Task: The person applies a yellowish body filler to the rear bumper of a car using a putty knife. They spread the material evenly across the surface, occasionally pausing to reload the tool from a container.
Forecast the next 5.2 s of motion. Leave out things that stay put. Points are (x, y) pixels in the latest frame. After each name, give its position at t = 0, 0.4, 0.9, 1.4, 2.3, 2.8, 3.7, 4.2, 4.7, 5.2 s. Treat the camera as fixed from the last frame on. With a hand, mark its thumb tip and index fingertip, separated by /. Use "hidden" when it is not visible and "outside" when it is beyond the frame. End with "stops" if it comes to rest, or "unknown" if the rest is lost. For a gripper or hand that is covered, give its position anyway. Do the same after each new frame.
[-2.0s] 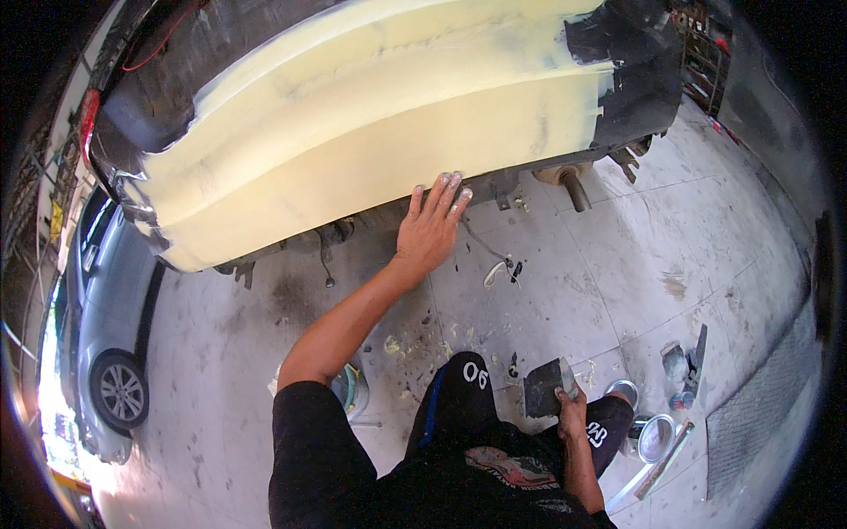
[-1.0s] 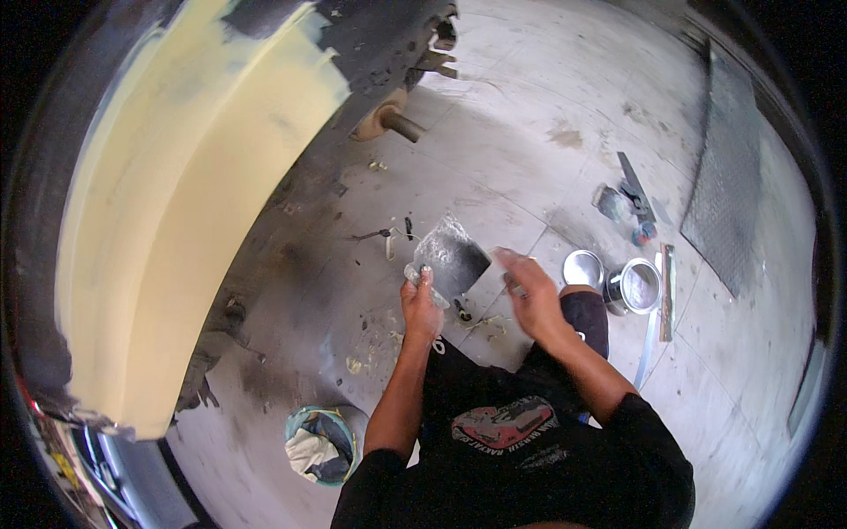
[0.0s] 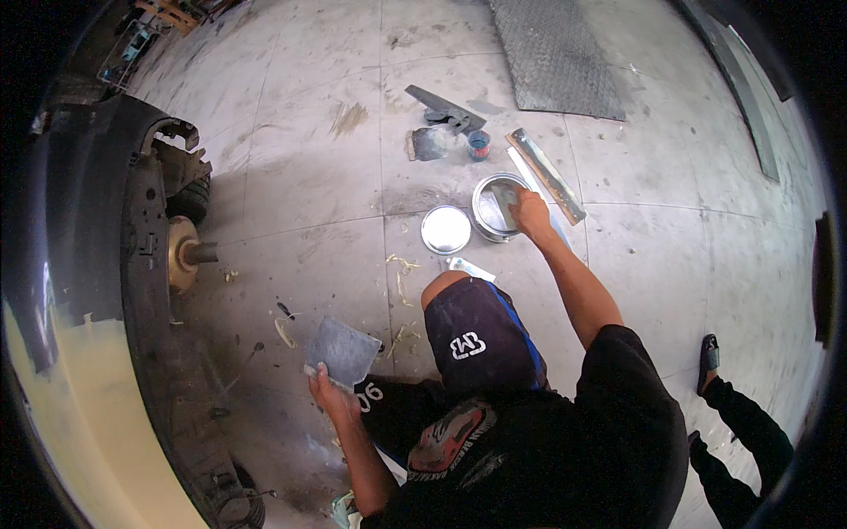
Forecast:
dark gray wide scraper used as a mixing plate: (341, 352) (341, 362) (341, 363) (334, 340) (263, 367) (279, 369) (293, 364) (305, 346) (324, 297) (260, 366)
yellow-stained putty knife: (506, 201) (494, 207) (496, 201) (507, 186) (260, 342) (475, 187) (492, 204) (507, 189) (344, 219) (289, 327)
left hand: (319, 364)/(317, 356) (319, 374)/(318, 367) (321, 376)/(319, 368) (324, 356)/(322, 344) (267, 392)/(250, 364) (275, 393)/(270, 369) (283, 381)/(285, 361) (298, 364)/(298, 344) (298, 323)/(303, 293) (248, 394)/(234, 362)
right hand: (510, 205)/(513, 189) (502, 203)/(503, 204) (499, 202)/(501, 198) (515, 182)/(518, 178) (320, 345)/(271, 358) (485, 193)/(483, 178) (497, 203)/(499, 202) (516, 182)/(514, 175) (385, 228)/(363, 210) (333, 330)/(281, 336)

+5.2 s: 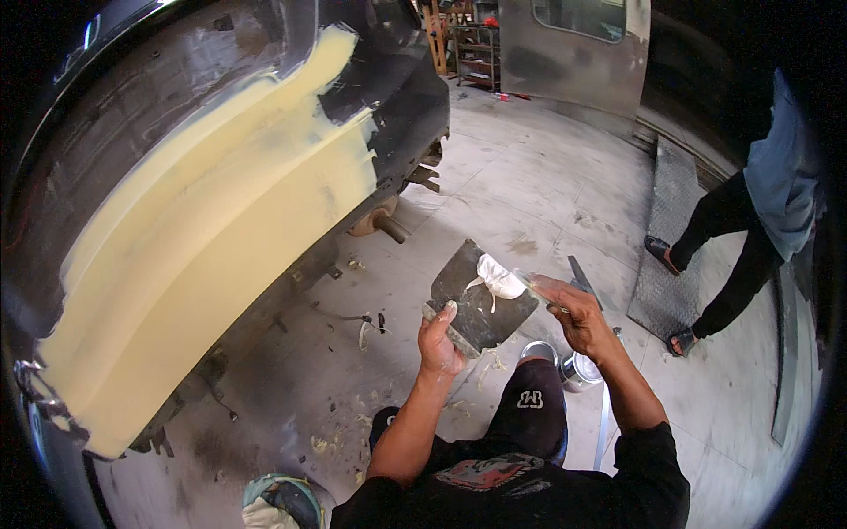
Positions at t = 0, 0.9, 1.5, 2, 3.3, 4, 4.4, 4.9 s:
dark gray wide scraper used as a mixing plate: (479, 298) (456, 311) (473, 312) (473, 316) (442, 288) (435, 321) (442, 335) (410, 322)
yellow-stained putty knife: (536, 288) (481, 310) (535, 264) (510, 291) (503, 308) (461, 318) (496, 307) (575, 394)
left hand: (448, 305)/(456, 283) (444, 321)/(449, 301) (449, 315)/(455, 307) (442, 320)/(449, 310) (425, 307)/(423, 288) (424, 325)/(433, 312) (416, 335)/(420, 323) (392, 323)/(398, 315)
right hand: (550, 309)/(534, 287) (512, 330)/(494, 312) (554, 292)/(549, 265) (510, 321)/(514, 287) (525, 300)/(523, 290) (489, 341)/(465, 327) (514, 335)/(499, 308) (580, 389)/(581, 389)

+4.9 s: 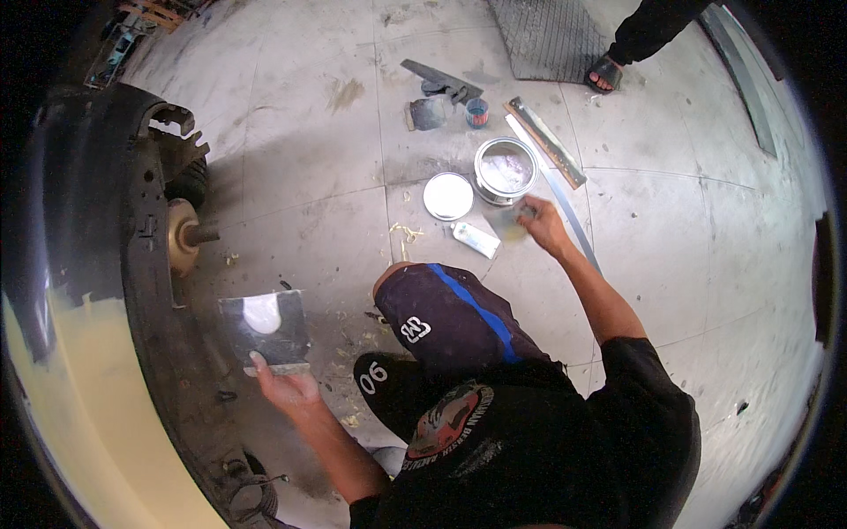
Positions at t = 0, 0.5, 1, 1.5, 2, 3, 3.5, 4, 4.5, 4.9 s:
dark gray wide scraper used as a mixing plate: (265, 331) (318, 348) (331, 335) (334, 353) (339, 357) (340, 361) (339, 361) (344, 357) (349, 354) (352, 357)
yellow-stained putty knife: (511, 222) (501, 236) (471, 240) (434, 311) (417, 327) (404, 346) (408, 348) (417, 342) (421, 335) (430, 325)
white hardener tube: (475, 239) (466, 230) (411, 233) (358, 350) (334, 378) (314, 409) (313, 413) (322, 406) (327, 398) (338, 381)
left hand: (250, 356)/(252, 336) (301, 370)/(306, 356) (301, 350)/(305, 337) (304, 353)/(311, 343) (312, 354)/(319, 350) (312, 354)/(319, 343) (311, 353)/(320, 344) (314, 349)/(322, 335) (320, 347)/(327, 334) (322, 348)/(329, 333)
right hand: (511, 214)/(515, 211) (472, 234)/(472, 226) (417, 222)/(396, 196) (368, 325)/(357, 309) (358, 337)/(361, 324) (349, 340)/(370, 326) (352, 338)/(371, 324) (360, 331)/(379, 320) (367, 328)/(378, 316) (376, 321)/(386, 312)

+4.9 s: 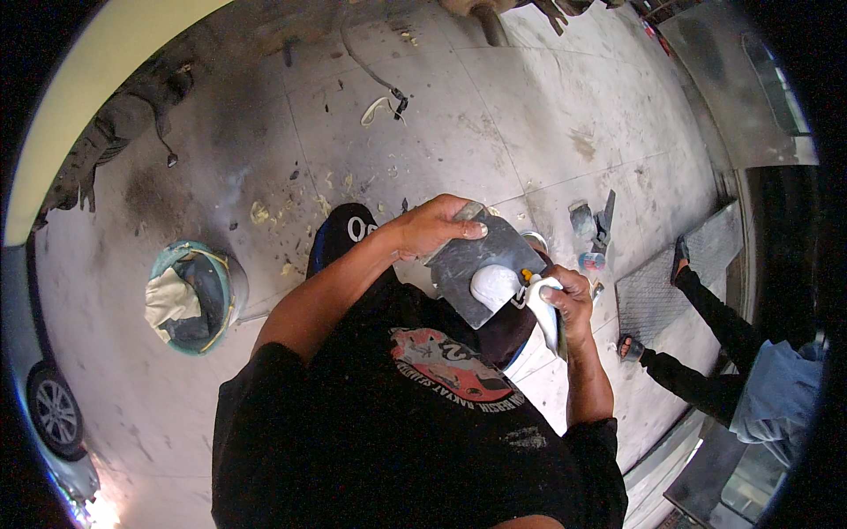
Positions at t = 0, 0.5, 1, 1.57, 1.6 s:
dark gray wide scraper used as a mixing plate: (483, 267) (461, 224) (404, 194) (360, 162) (358, 159)
yellow-stained putty knife: (561, 341) (561, 322) (569, 302) (580, 275) (575, 265)
white hardener tube: (544, 308) (555, 291) (518, 330) stops
left hand: (485, 233)/(493, 233) (442, 203)/(450, 195) (375, 190)/(388, 185) (327, 177)/(336, 161) (325, 174)/(335, 157)
right hand: (539, 291)/(537, 291) (554, 281)/(560, 272) (518, 314)/(524, 311) (596, 285)/(597, 272) (589, 276)/(591, 262)

